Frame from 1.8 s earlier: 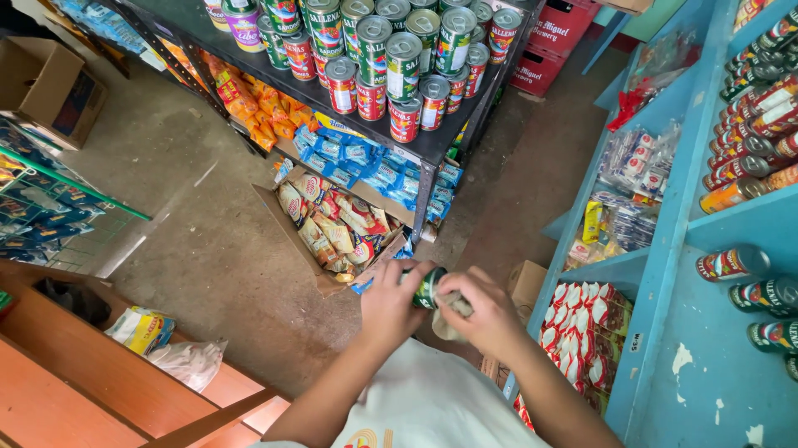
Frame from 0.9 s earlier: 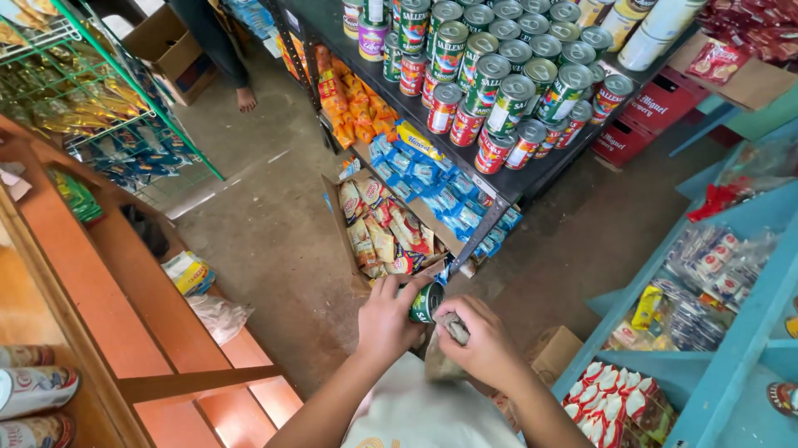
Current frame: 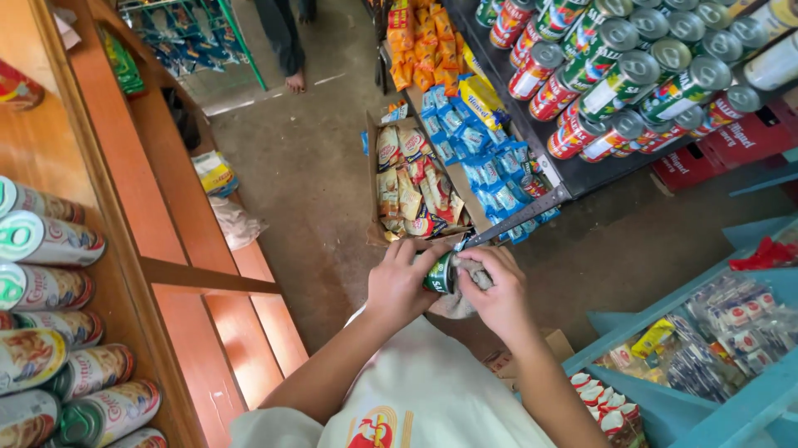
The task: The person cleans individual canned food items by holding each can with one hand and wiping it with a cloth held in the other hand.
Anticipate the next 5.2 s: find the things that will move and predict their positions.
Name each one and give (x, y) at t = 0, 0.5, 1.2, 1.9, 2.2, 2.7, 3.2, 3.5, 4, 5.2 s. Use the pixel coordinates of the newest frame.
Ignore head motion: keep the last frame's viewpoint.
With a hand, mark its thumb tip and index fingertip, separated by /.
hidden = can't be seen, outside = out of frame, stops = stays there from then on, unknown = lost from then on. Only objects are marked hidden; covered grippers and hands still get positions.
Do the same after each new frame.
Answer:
green food can: (436, 271) (402, 269) (384, 323) (388, 331) (377, 322) (384, 322) (385, 322) (388, 322) (395, 329) (427, 275)
grayish cleaning cloth: (464, 290) (432, 284) (421, 329) (420, 344) (413, 334) (417, 330) (419, 334) (423, 335) (426, 342) (450, 292)
left hand: (433, 290)/(447, 249) (404, 283)/(408, 244) (392, 337)/(381, 298) (390, 338)/(385, 302) (381, 339)/(375, 297) (385, 340)/(382, 297) (387, 340)/(385, 295) (391, 331)/(387, 297) (406, 343)/(393, 303) (427, 292)/(432, 249)
right hand: (462, 270)/(464, 254) (428, 271)/(425, 255) (415, 323)/(409, 307) (412, 325)/(405, 309) (410, 342)/(401, 328) (413, 320)/(406, 305) (413, 325)/(407, 309) (418, 326)/(411, 309) (420, 334)/(414, 320) (451, 282)/(453, 260)

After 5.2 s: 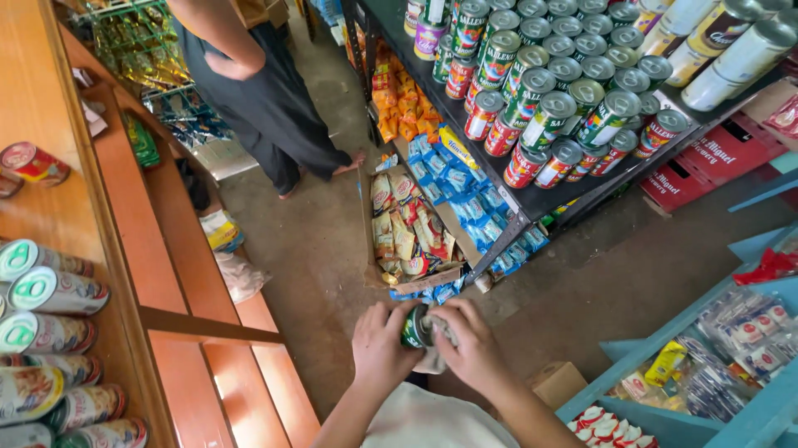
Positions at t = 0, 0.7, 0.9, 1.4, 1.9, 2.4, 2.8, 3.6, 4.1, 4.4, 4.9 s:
green food can: (414, 327) (437, 280) (451, 287) (450, 314) (459, 343) (449, 352) (445, 340) (434, 360) (317, 335) (400, 380) (416, 358)
grayish cleaning cloth: (436, 342) (460, 312) (479, 297) (472, 341) (483, 373) (478, 364) (473, 356) (454, 400) (367, 391) (422, 390) (435, 403)
left hand: (417, 345)/(415, 303) (444, 295)/(444, 257) (455, 307)/(462, 264) (455, 331)/(458, 292) (463, 362)/(467, 318) (453, 365)/(460, 327) (449, 355)/(460, 316) (442, 372)/(442, 336) (342, 337)/(318, 306) (413, 392)/(404, 352) (423, 370)/(416, 334)
right hand: (437, 332)/(435, 312) (455, 311)/(453, 294) (471, 296)/(471, 279) (463, 344)/(464, 325) (482, 353)/(485, 335) (467, 359)/(473, 344) (462, 353)/(465, 337) (447, 408)/(444, 386) outside (425, 407)/(419, 385) (426, 398)/(425, 382)

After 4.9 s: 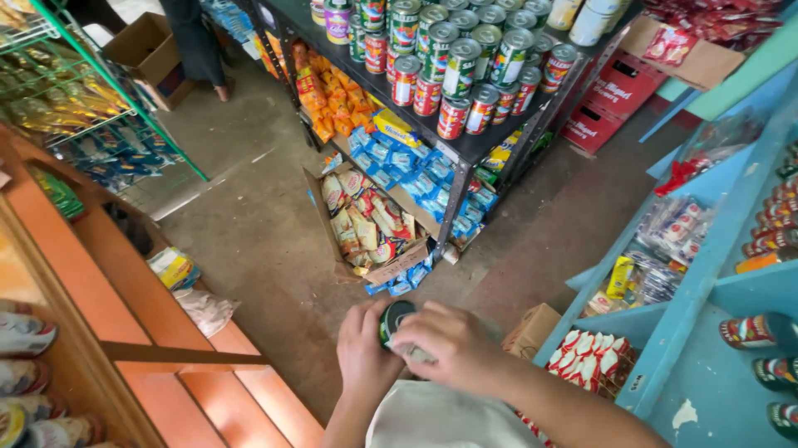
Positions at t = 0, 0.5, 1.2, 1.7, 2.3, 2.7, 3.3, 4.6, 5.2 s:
green food can: (394, 324) (397, 328) (386, 322) (383, 321) (376, 325) (386, 329) (381, 319) (387, 322) (373, 313)
grayish cleaning cloth: (418, 353) (421, 358) (416, 345) (411, 339) (405, 351) (414, 360) (410, 347) (412, 344) (416, 331)
left hand: (404, 334)/(390, 300) (401, 336)/(397, 299) (398, 330)/(384, 295) (395, 330)/(385, 293) (381, 332)/(379, 294) (393, 335)/(389, 301) (379, 326)/(378, 292) (385, 331)/(387, 293) (378, 317)/(366, 290)
right hand: (408, 353)/(404, 336) (411, 325)/(410, 308) (407, 335)/(403, 318) (399, 333)/(395, 315) (399, 320)/(406, 300) (405, 318)/(412, 302) (399, 340)/(403, 319) (402, 325)/(399, 308) (403, 328)/(402, 313)

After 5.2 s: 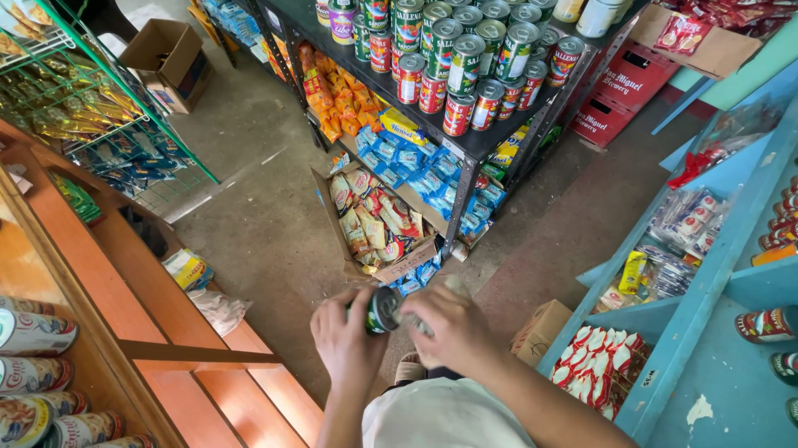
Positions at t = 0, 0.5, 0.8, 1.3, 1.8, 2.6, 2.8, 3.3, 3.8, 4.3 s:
green food can: (379, 311) (381, 316) (385, 317) (388, 315) (386, 316) (386, 329) (387, 336) (387, 331) (382, 323) (377, 324)
grayish cleaning cloth: (421, 329) (410, 341) (419, 334) (418, 336) (416, 338) (416, 342) (420, 348) (414, 358) (415, 353) (411, 346)
left hand: (384, 315)/(371, 288) (382, 323)/(378, 291) (390, 323)/(384, 293) (391, 330)/(388, 290) (391, 327)/(384, 290) (390, 339)/(392, 293) (388, 339)/(392, 301) (387, 329)/(389, 294) (382, 333)/(385, 292) (386, 327)/(376, 297)
right hand: (409, 327)/(407, 311) (405, 345)/(401, 328) (411, 323)/(408, 307) (411, 330)/(405, 313) (408, 328)/(405, 313) (411, 331)/(409, 315) (411, 329)/(410, 312) (404, 330)/(404, 314) (408, 322)/(409, 307) (405, 331)/(405, 315)

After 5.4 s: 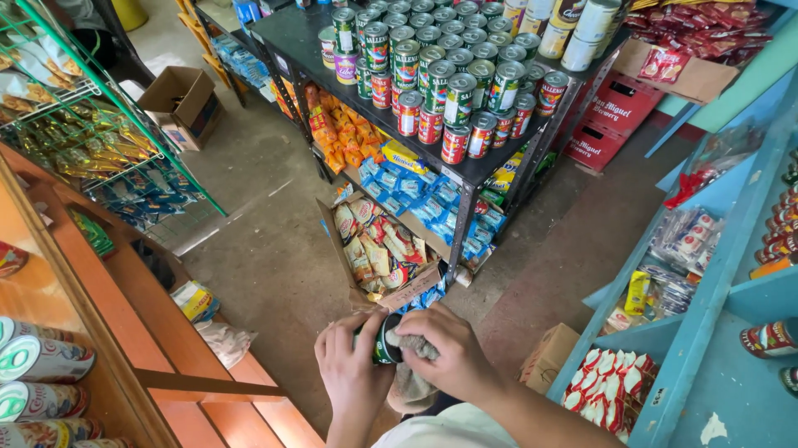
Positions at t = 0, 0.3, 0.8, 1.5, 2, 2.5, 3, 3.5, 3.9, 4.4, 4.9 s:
green food can: (384, 340) (392, 350) (386, 343) (400, 352) (385, 336) (381, 341) (376, 341) (385, 344) (387, 344) (385, 333) (388, 340)
grayish cleaning cloth: (413, 371) (419, 371) (416, 369) (431, 383) (419, 384) (414, 364) (410, 353) (418, 359) (419, 370) stops
left hand: (382, 353)/(380, 313) (390, 355)/(394, 316) (384, 353)/(383, 316) (405, 358)/(400, 319) (384, 344)/(376, 310) (380, 349)/(375, 314) (372, 348)/(370, 313) (386, 347)/(379, 317) (394, 346)/(385, 316) (391, 338)/(380, 308) (388, 352)/(385, 315)

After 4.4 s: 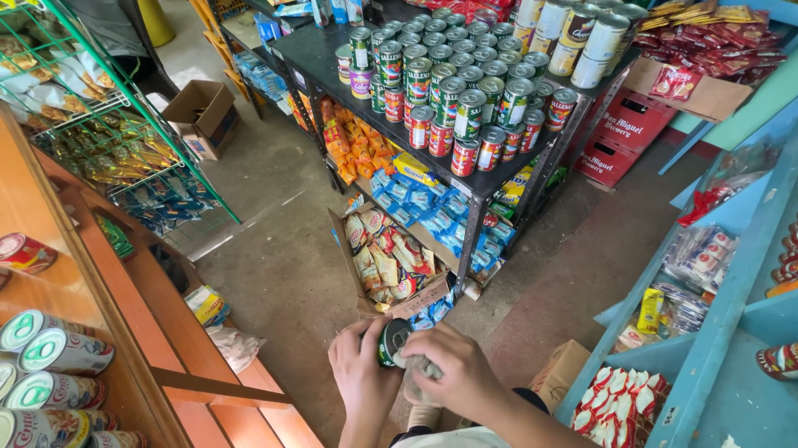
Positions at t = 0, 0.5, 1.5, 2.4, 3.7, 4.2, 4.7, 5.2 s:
grayish cleaning cloth: (423, 377) (422, 377) (417, 379) (411, 379) (407, 386) (407, 378) (405, 361) (412, 377)
right hand: (415, 363)/(413, 348) (412, 363)/(410, 347) (411, 345)/(410, 328) (402, 336)/(399, 317) (402, 342)/(397, 323) (401, 343)/(398, 324) (396, 361)/(394, 342) (405, 372)/(401, 352)

